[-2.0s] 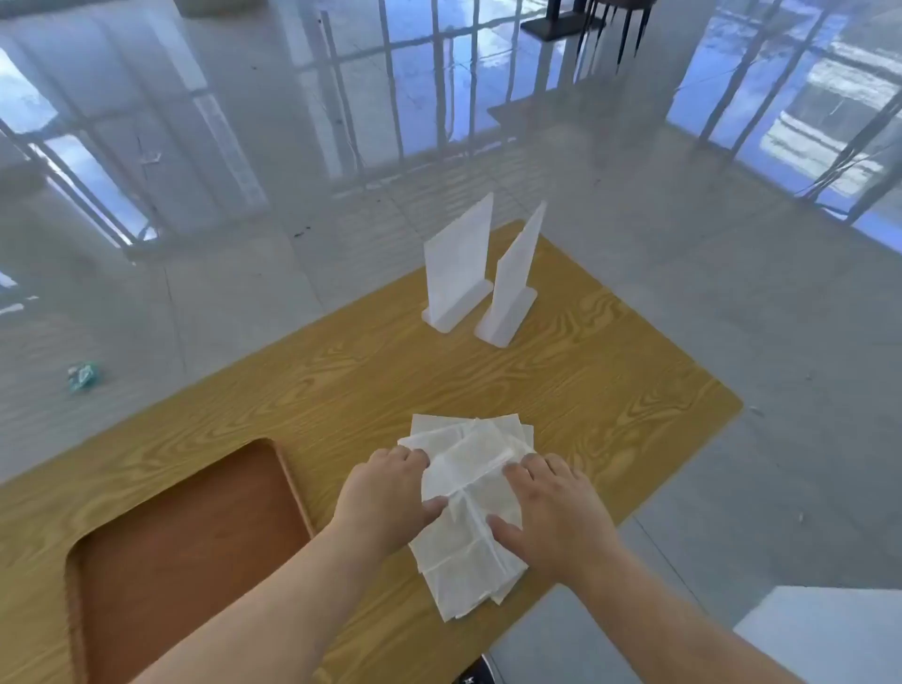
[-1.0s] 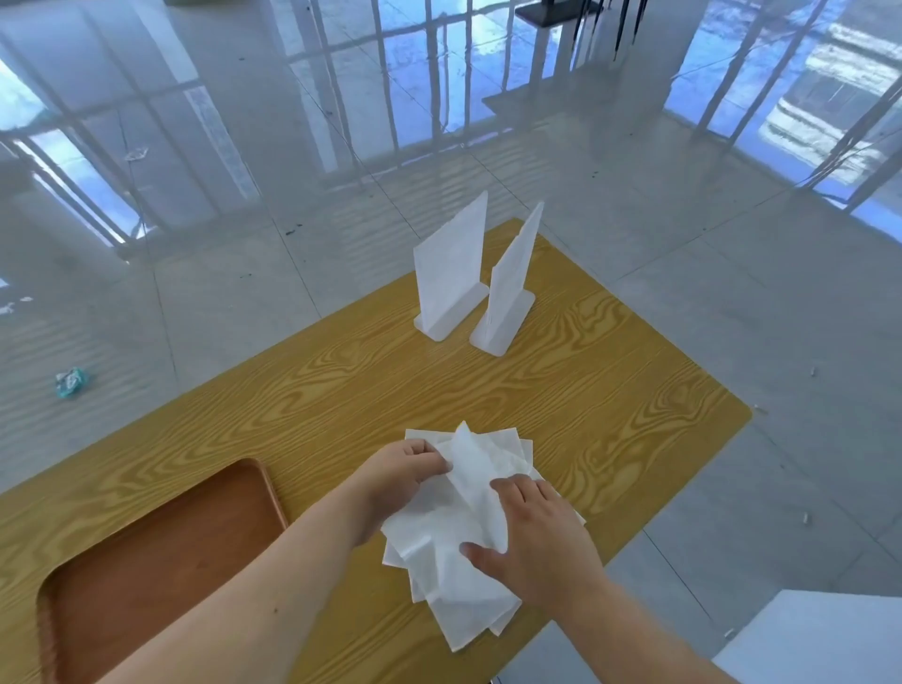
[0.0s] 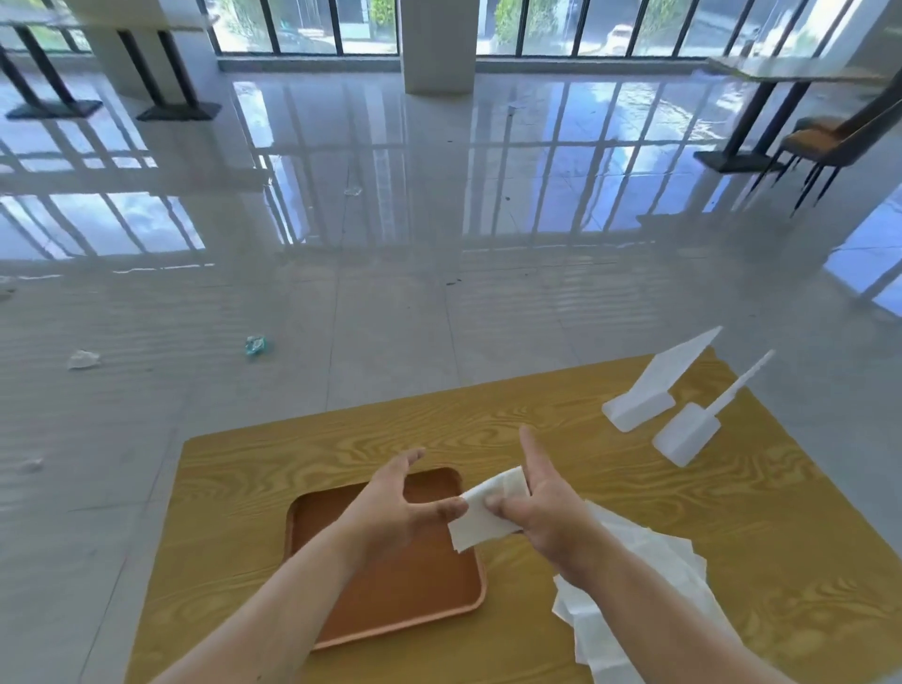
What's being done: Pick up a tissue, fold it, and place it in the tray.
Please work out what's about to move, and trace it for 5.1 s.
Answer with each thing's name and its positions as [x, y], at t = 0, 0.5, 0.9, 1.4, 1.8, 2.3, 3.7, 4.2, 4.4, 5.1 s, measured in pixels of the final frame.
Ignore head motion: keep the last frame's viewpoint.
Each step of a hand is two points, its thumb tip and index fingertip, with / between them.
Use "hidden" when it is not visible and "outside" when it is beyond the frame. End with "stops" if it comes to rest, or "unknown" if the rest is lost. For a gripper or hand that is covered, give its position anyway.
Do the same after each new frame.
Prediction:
white paper tissue: [488, 509] [410, 483] [444, 486] [466, 454] [440, 459] [420, 458] [387, 530] stops
left hand: [466, 500]/[425, 443] [403, 531]/[411, 469] [409, 470]/[430, 458] [465, 458]/[457, 417] [442, 446]/[435, 451] [401, 443]/[412, 444] [373, 538]/[367, 506] [384, 557]/[384, 523] [386, 564]/[383, 529] [393, 580]/[388, 533]
right hand: [485, 503]/[518, 427] [411, 486]/[432, 398] [442, 480]/[463, 402] [477, 441]/[478, 400] [469, 449]/[470, 448] [434, 447]/[424, 447] [416, 535]/[415, 503] [419, 566]/[395, 532] [420, 569]/[398, 536] [426, 574]/[404, 530]

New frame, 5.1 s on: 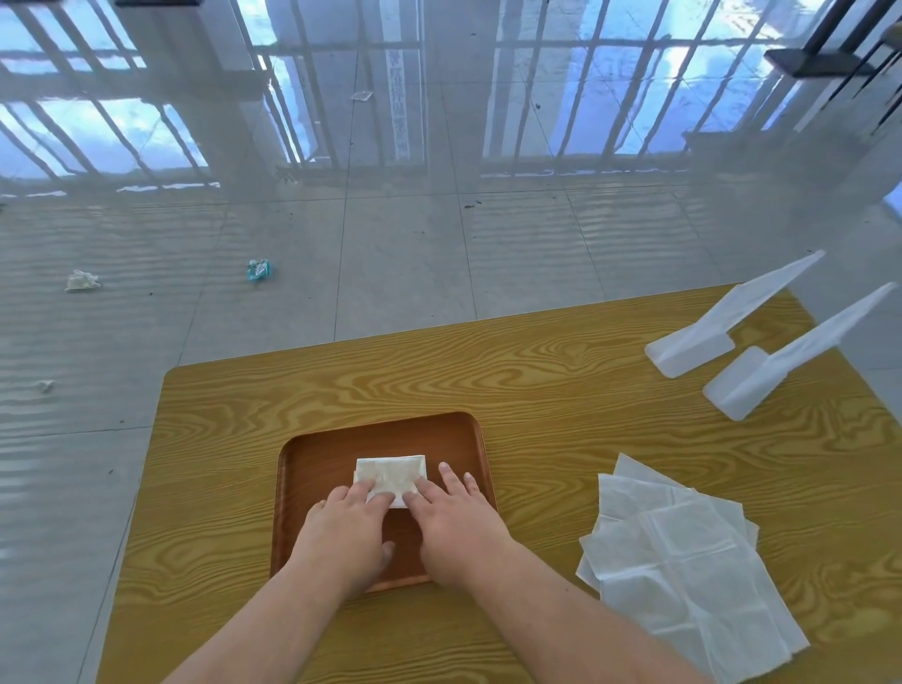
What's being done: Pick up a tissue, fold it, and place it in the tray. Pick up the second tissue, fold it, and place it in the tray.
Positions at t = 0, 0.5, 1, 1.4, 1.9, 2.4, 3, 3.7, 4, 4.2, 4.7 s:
white paper tissue: [691, 578] [691, 578] [691, 578] [815, 578] [812, 529] [718, 495] [719, 503] [731, 473] [704, 461] [699, 463] [700, 471]
left hand: [396, 537]/[391, 483] [560, 524]/[557, 485] [681, 544]/[650, 506] [699, 548]/[672, 541] [714, 464]/[678, 461] [579, 435]/[589, 416] [606, 410]/[612, 408] [609, 382]/[580, 438] [638, 433]/[587, 396] [616, 444]/[597, 391] [599, 443]/[599, 388]
right hand: [433, 531]/[409, 481] [609, 556]/[601, 498] [728, 634]/[723, 582] [744, 617]/[742, 576] [745, 534]/[723, 500] [690, 480]/[698, 417] [672, 513]/[653, 483] [651, 469]/[640, 444] [636, 475]/[629, 430] [644, 461]/[625, 425] [634, 440]/[656, 384]

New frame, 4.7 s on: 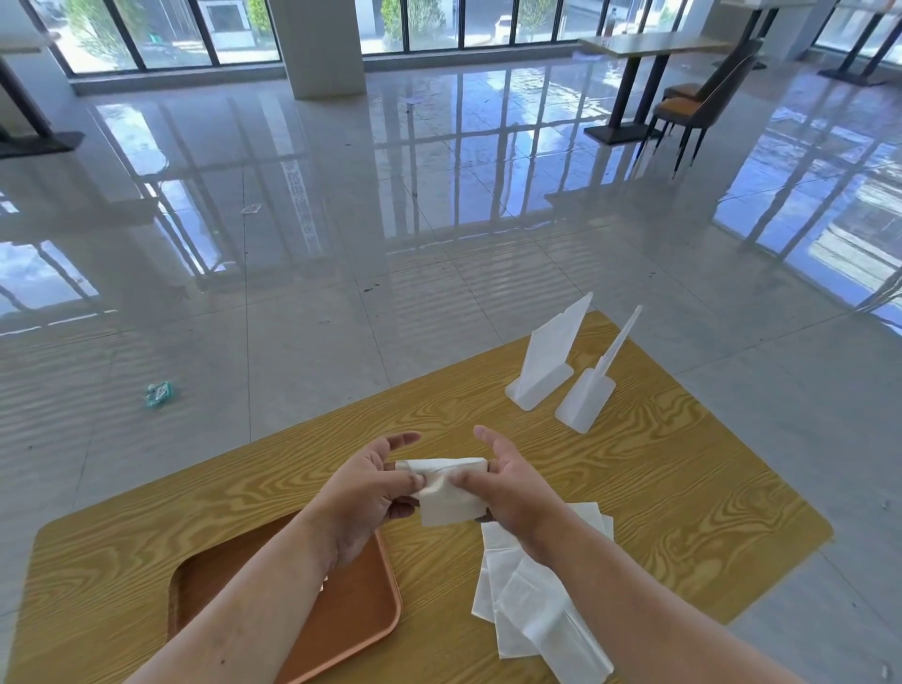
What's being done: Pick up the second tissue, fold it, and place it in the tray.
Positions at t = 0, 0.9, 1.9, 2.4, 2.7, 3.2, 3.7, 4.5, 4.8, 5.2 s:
white paper tissue: [448, 488] [453, 483] [449, 517] [438, 477] [436, 490] [439, 484] [382, 474] [270, 567] [270, 573] [281, 575]
left hand: [426, 485]/[424, 439] [421, 497]/[421, 471] [451, 491]/[453, 489] [434, 487]/[400, 424] [424, 492]/[426, 463] [421, 462]/[425, 460] [356, 480]/[373, 470] [255, 577]/[248, 553] [264, 596]/[257, 552] [279, 618]/[280, 571]
right hand: [446, 475]/[472, 424] [467, 453]/[482, 495] [476, 431]/[448, 455] [447, 495]/[478, 426] [457, 484]/[445, 460] [453, 453]/[444, 456] [409, 471]/[390, 464] [309, 560]/[307, 532] [301, 579]/[289, 545] [305, 607]/[291, 570]

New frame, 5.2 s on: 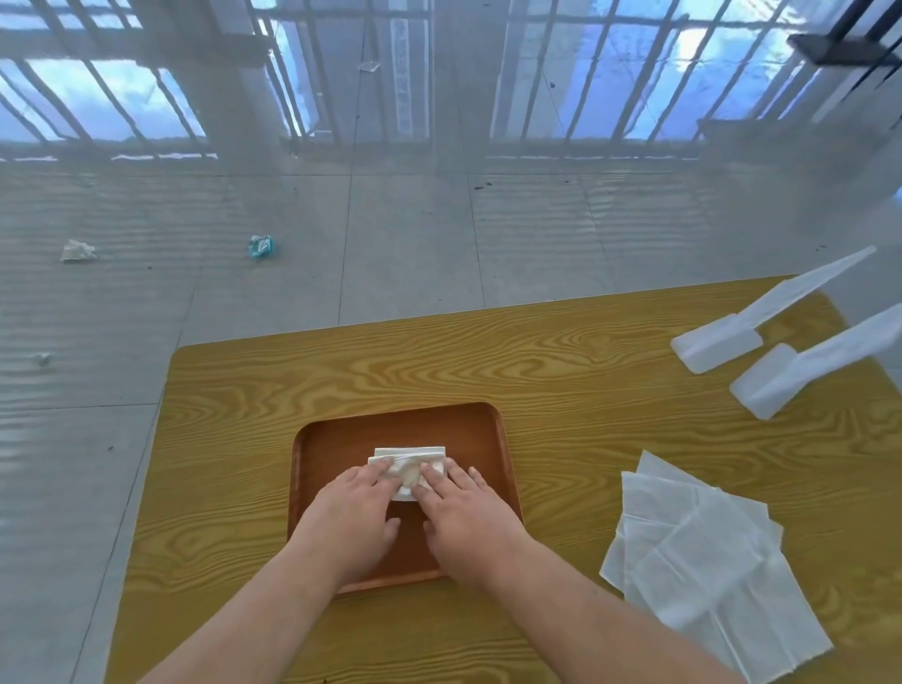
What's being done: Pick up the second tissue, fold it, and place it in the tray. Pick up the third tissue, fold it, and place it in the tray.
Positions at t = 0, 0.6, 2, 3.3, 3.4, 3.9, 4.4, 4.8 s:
white paper tissue: [409, 474] [423, 486] stops
white paper tissue: [698, 561] [698, 561] [794, 488] [592, 442] [593, 438] [607, 433] [653, 427] [628, 417]
left hand: [401, 515]/[401, 466] [607, 499]/[600, 459] [749, 438]/[778, 456] [559, 408]/[544, 385] [553, 405]/[504, 342] [546, 397]/[548, 392] [568, 357]/[508, 357] [620, 396]/[587, 357]
right hand: [429, 513]/[415, 470] [646, 526]/[641, 474] [832, 518]/[746, 571] [654, 429]/[683, 369] [660, 425]/[708, 359] [682, 439]/[675, 436] [669, 417]/[673, 411] [650, 430]/[626, 400]

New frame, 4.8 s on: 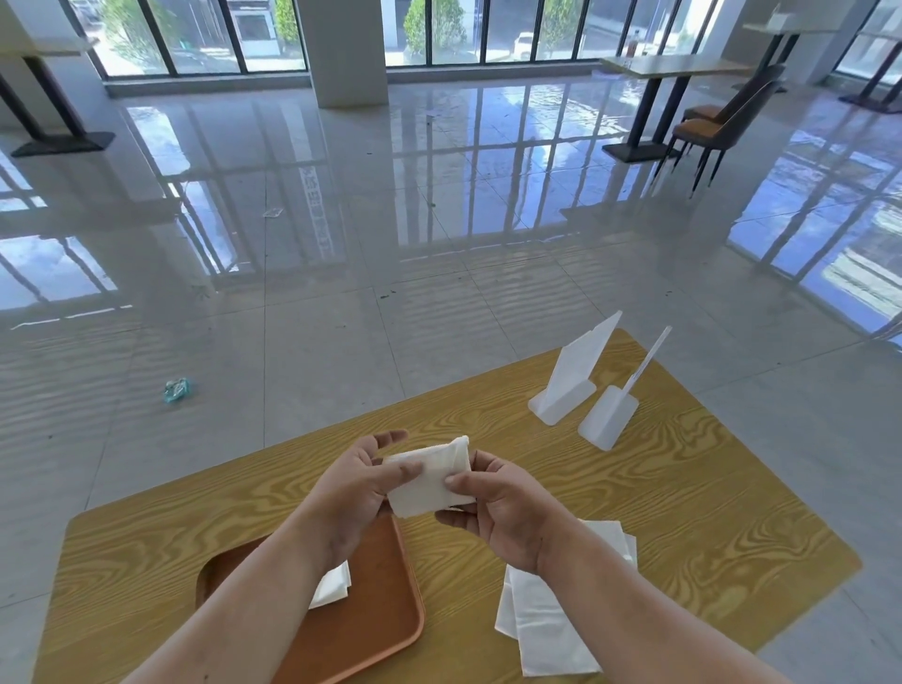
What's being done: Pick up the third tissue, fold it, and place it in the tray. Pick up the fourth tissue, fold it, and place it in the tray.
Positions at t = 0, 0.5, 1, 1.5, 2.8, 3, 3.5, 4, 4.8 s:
white paper tissue: [428, 478] [430, 487] [443, 493] [442, 470] [316, 548] [307, 570] [313, 582] [330, 579] [330, 579]
left hand: [425, 463]/[410, 438] [424, 495]/[418, 459] [439, 481]/[435, 475] [430, 462]/[439, 454] [299, 549]/[290, 543] [286, 568]/[275, 572] [288, 581]/[268, 594] [423, 539]/[412, 512] [583, 545]/[563, 523]
right hand: [442, 484]/[433, 465] [445, 482]/[458, 425] [459, 470]/[458, 466] [460, 461]/[449, 461] [348, 547]/[341, 543] [340, 563]/[339, 570] [341, 566]/[359, 580] [454, 547]/[462, 534] [618, 630]/[610, 584]

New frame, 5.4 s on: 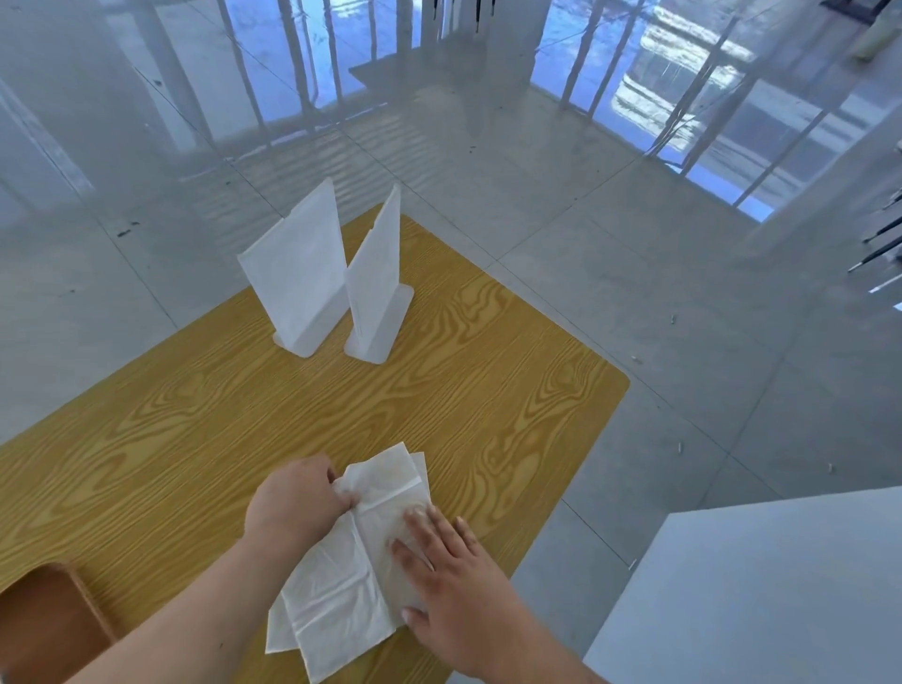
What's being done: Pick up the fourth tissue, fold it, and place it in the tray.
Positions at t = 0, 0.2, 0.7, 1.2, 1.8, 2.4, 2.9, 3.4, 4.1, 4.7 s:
white paper tissue: [355, 553] [357, 551] [281, 522] [10, 630] [27, 632] [77, 613] [66, 616] [55, 597] [19, 590] [6, 608]
left hand: [353, 489]/[332, 487] [351, 486]/[330, 489] [255, 475]/[278, 491] outside outside outside outside outside outside outside
right hand: [406, 600]/[393, 529] [406, 604]/[393, 532] [385, 483]/[392, 503] [59, 582]/[180, 447] [170, 542]/[118, 537] [183, 567]/[189, 580] [224, 583]/[210, 587] [85, 597]/[77, 563] [63, 572]/[143, 419] [54, 557]/[52, 562]

